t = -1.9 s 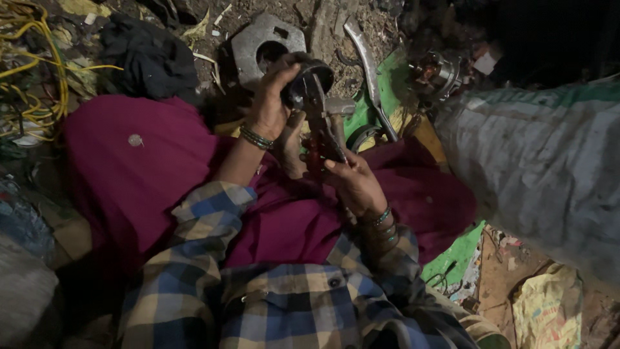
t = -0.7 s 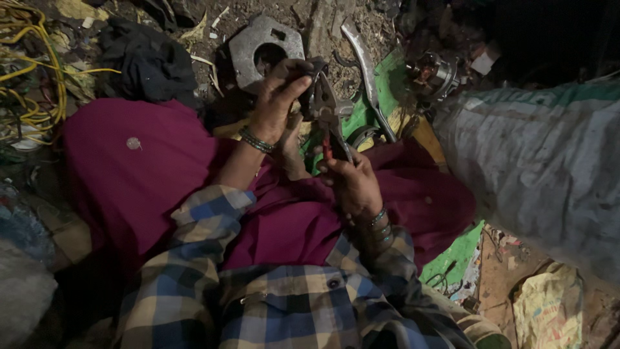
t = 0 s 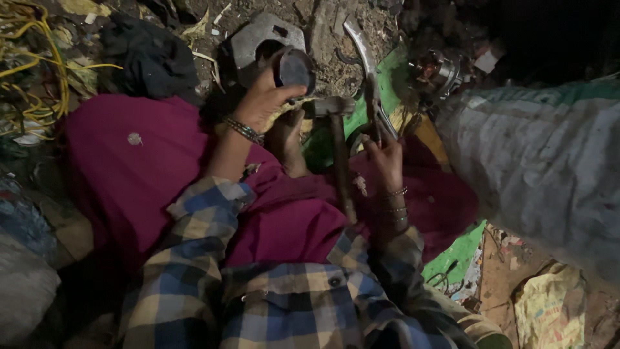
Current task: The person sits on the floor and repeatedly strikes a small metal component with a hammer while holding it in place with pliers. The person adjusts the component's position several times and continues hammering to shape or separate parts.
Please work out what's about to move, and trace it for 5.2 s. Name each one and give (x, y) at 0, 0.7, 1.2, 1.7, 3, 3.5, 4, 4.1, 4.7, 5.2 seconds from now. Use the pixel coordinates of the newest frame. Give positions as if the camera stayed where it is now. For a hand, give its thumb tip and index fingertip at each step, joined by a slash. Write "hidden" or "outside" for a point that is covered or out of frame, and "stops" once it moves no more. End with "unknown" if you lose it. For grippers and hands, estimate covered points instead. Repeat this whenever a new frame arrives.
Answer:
round black metal housing: (294, 72) (275, 73) (274, 72) (277, 74) (265, 67) (269, 67) (274, 63) (278, 60) (282, 65) (283, 64)
red-handled pliers: (376, 121) (389, 122) stops
wooden-handled hammer: (338, 134) (338, 134) (341, 127) (340, 124) (340, 124) (340, 125) (337, 124) (334, 116) (303, 83) (328, 48)
left hand: (303, 89)/(298, 61) (289, 84)/(265, 53) (277, 52)/(260, 43) (263, 47)/(261, 54) (272, 53)/(259, 40) (260, 45)/(258, 35) (267, 41)/(271, 43) (271, 41)/(276, 41) (278, 48)/(280, 46) (274, 48)/(279, 42)
right hand: (365, 140)/(369, 127) (364, 142)/(380, 125) (336, 144)/(331, 145) (331, 142)/(325, 148) (329, 143)/(326, 147) (330, 143)/(324, 147) (327, 146)/(327, 145) (326, 149)/(326, 141) (305, 127)/(320, 109) (328, 122)/(354, 94)

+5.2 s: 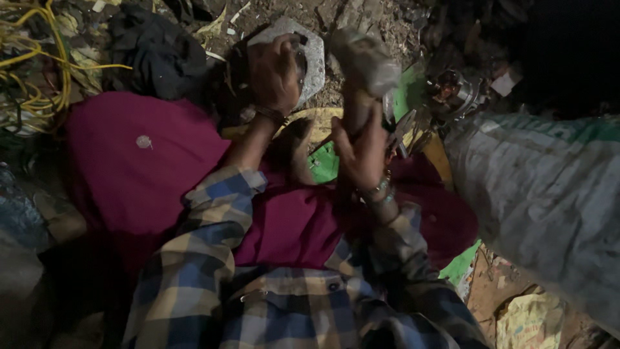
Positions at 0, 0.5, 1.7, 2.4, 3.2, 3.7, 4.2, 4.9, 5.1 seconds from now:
wooden-handled hammer: (360, 92) (379, 92) (313, 104) (321, 104) (345, 97) (328, 96) (317, 100) (333, 95) (408, 106)
left hand: (287, 47)/(293, 40) (278, 48)/(289, 41) (279, 50)/(286, 40) (274, 42)/(277, 59) (274, 47)/(279, 47) (270, 46)/(278, 40) (280, 49)/(280, 56) (275, 51)/(283, 45) (276, 52)/(284, 45)
right hand: (335, 128)/(365, 102) (351, 123)/(383, 99) (311, 130)/(325, 115) (316, 130)/(329, 113) (331, 125)/(352, 104) (321, 125)/(340, 101) (313, 122)/(327, 97) (322, 123)/(345, 99) (351, 135)/(367, 122)

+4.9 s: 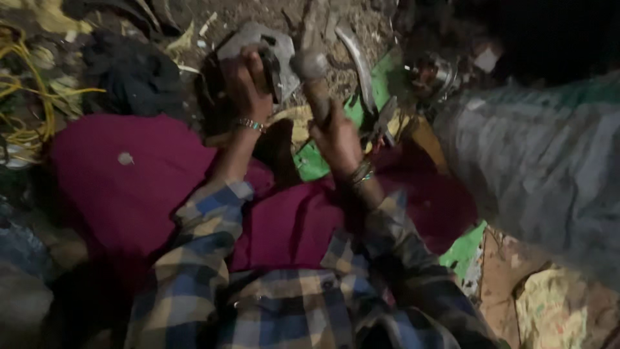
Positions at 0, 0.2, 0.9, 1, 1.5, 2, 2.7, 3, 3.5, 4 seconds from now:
wooden-handled hammer: (318, 93) (391, 94) (372, 94) (302, 105) (379, 94) (422, 92) (307, 98) (304, 98) (316, 101) (328, 106)
left hand: (255, 57)/(263, 50) (255, 58)/(264, 51) (250, 56)/(259, 51) (254, 56)/(263, 51) (256, 60)/(265, 55) (257, 60)/(263, 55) (259, 54)/(260, 51) (280, 75)/(272, 55) (260, 56)/(259, 46) (256, 57)/(258, 42)
right hand: (311, 122)/(330, 96) (339, 131)/(354, 116) (335, 130)/(344, 116) (304, 129)/(316, 112) (334, 126)/(349, 104) (371, 127)/(360, 120) (306, 126)/(319, 111) (300, 125)/(313, 112) (309, 128)/(319, 121) (316, 132)/(331, 114)

